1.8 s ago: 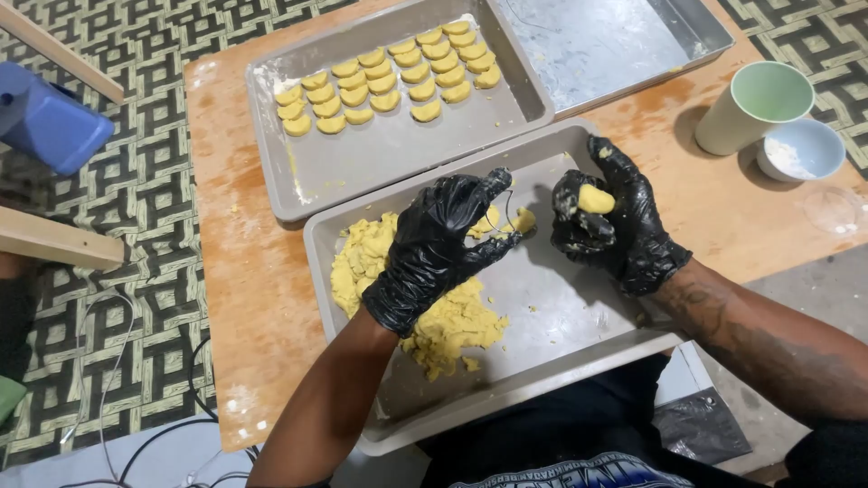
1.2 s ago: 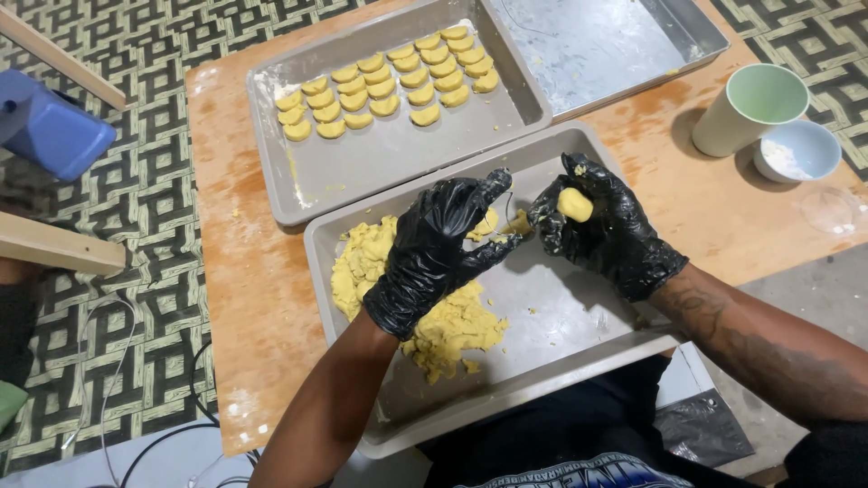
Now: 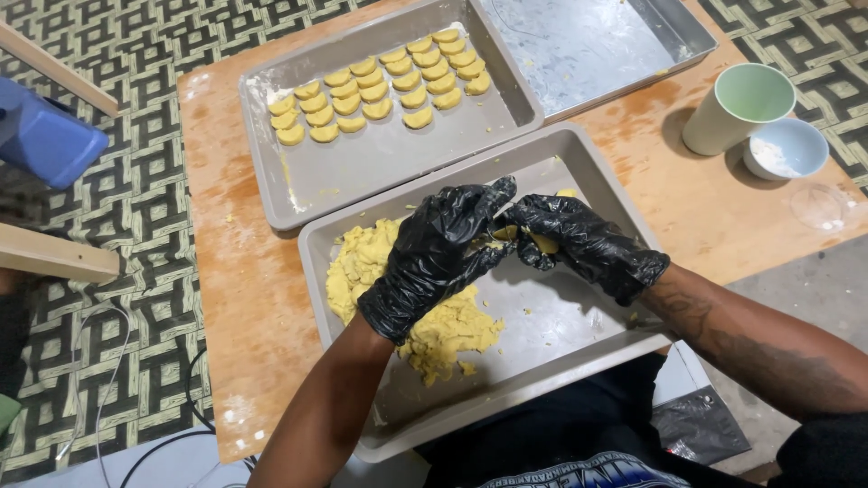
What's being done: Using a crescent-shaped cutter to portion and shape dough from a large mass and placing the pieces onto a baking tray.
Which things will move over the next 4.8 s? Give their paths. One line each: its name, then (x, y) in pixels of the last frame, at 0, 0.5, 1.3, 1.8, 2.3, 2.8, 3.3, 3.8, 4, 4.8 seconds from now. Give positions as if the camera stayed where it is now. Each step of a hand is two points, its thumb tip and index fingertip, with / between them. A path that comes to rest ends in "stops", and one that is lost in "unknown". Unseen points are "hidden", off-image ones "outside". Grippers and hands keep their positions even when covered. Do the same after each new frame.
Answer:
metal crescent cutter: (499, 228) (503, 228) (498, 226) (504, 214) (500, 226) (509, 225) (510, 230) (507, 233) (512, 241) (518, 265)
small yellow dough lump: (545, 241) (545, 243) (546, 247) (547, 243) (544, 247) (541, 252) (536, 229) (530, 217) (537, 209) (543, 255)
left hand: (504, 254)/(502, 190) (496, 254)/(505, 207) (488, 237)/(498, 198) (489, 224)/(479, 214) (492, 228)/(479, 210) (512, 254)/(503, 209) (515, 234)/(511, 208) (499, 256)/(498, 231) (501, 277)/(508, 256) (508, 281)/(506, 271)
right hand: (521, 200)/(515, 217) (525, 211)/(519, 217) (515, 211)/(515, 227) (518, 207)/(519, 216) (505, 211)/(507, 231) (502, 226)/(505, 233) (501, 236)/(501, 235) (519, 224)/(508, 187) (515, 217)/(507, 184) (518, 269)/(518, 252)

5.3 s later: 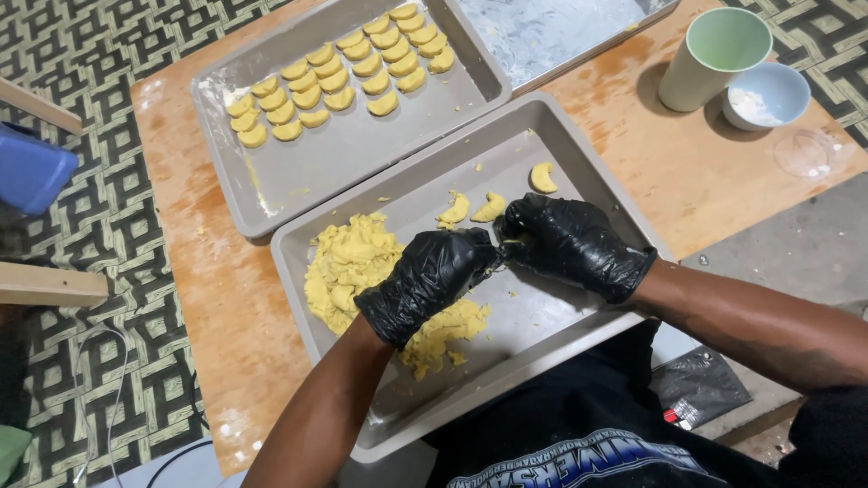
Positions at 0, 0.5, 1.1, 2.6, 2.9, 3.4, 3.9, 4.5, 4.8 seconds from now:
small yellow dough lump: (523, 237) (526, 236) hidden hidden hidden hidden hidden (503, 208) (509, 207)
left hand: (485, 271)/(485, 259) (491, 261)/(489, 252) (496, 260)/(491, 246) (489, 266)/(486, 251) (481, 271)/(486, 250) (482, 271)/(485, 247) (480, 264)/(479, 259) (484, 272)/(489, 252) (487, 266)/(496, 231)
right hand: (505, 249)/(506, 216) (494, 232)/(484, 223) (493, 235)/(486, 224) (500, 227)/(494, 213) (492, 236)/(484, 226) (480, 276)/(476, 252) (484, 251)/(482, 235) (493, 216)/(487, 198) (486, 217)/(481, 188)

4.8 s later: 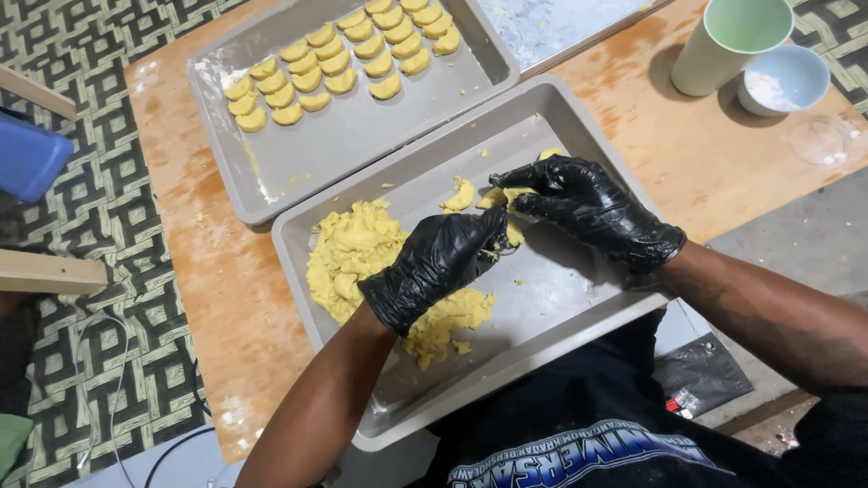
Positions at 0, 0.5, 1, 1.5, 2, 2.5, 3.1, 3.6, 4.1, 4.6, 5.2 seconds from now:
small yellow dough lump: (517, 194) (530, 214) (529, 208) (529, 202) (529, 195) (534, 221) hidden hidden hidden hidden hidden
left hand: (492, 255)/(501, 219) (488, 257)/(492, 214) (489, 257)/(493, 229) (491, 255)/(492, 238) (514, 256)/(522, 225) (505, 255)/(510, 233) (500, 255)/(496, 248) (497, 258)/(496, 239) (494, 263)/(499, 235) (492, 256)/(498, 234) (491, 247)/(497, 229)
right hand: (494, 203)/(488, 174) (509, 220)/(502, 210) (528, 243)/(519, 232) (519, 236)/(518, 226) (503, 203)/(495, 181) (501, 242)/(518, 234) (525, 258)/(530, 241) (544, 257)/(528, 228) (505, 255)/(513, 249) (505, 251)/(497, 247) (513, 250)/(511, 238)

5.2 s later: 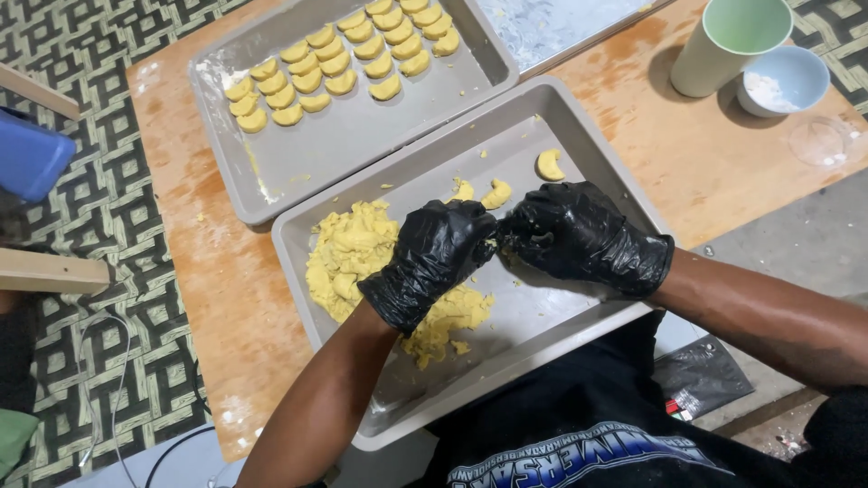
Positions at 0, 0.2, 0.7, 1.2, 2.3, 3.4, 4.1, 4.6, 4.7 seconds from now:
metal crescent cutter: (496, 241) (498, 246) (513, 266) (486, 246) (476, 241) hidden hidden hidden hidden
left hand: (491, 245)/(497, 227) (489, 246)/(490, 231) (509, 272)/(497, 243) (485, 262)/(485, 230) (470, 251)/(471, 238) (465, 245)/(467, 240) (468, 251)/(467, 239) (461, 251)/(462, 242) (467, 246)/(467, 241)
right hand: (512, 248)/(510, 236) (518, 255)/(528, 232) (520, 253)/(522, 242) (516, 231)/(491, 174) (509, 319)/(477, 233) (503, 320)/(470, 234) (500, 308)/(476, 216) (503, 303)/(487, 209) (503, 303)/(487, 210)

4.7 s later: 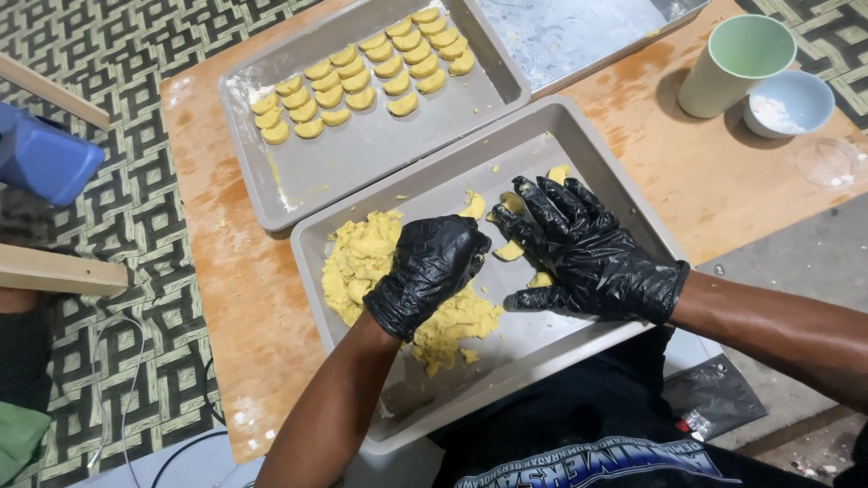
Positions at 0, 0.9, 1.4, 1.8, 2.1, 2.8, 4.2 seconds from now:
right hand: (513, 310)/(499, 219) (506, 284)/(496, 209) (513, 322)/(481, 249) (502, 311)/(473, 252) (507, 319)/(478, 253) (508, 321)/(474, 248) (507, 302)/(493, 214)

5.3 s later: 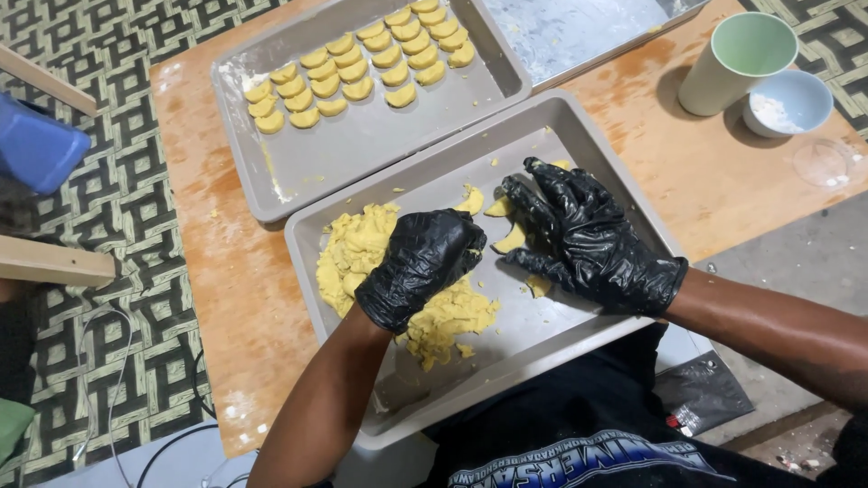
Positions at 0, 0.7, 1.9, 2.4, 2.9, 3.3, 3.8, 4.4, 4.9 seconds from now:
metal crescent cutter: hidden (470, 239) (514, 245) (509, 242) (504, 244) (514, 240) (515, 235) (498, 230) (498, 234)
left hand: (476, 257)/(472, 249) (471, 248)/(473, 232) (504, 261)/(505, 233) (500, 268)/(500, 227) (494, 259)/(494, 233) (503, 255)/(508, 233) (517, 265)/(513, 219) (511, 252)/(500, 229) (507, 251)/(500, 230)
right hand: (502, 266)/(504, 181) (529, 262)/(533, 254) (534, 247)/(537, 241) (518, 257)/(508, 218) (531, 261)/(523, 228) (518, 265)/(503, 215) (505, 258)/(503, 186) (507, 240)/(508, 206) (506, 256)/(499, 220)

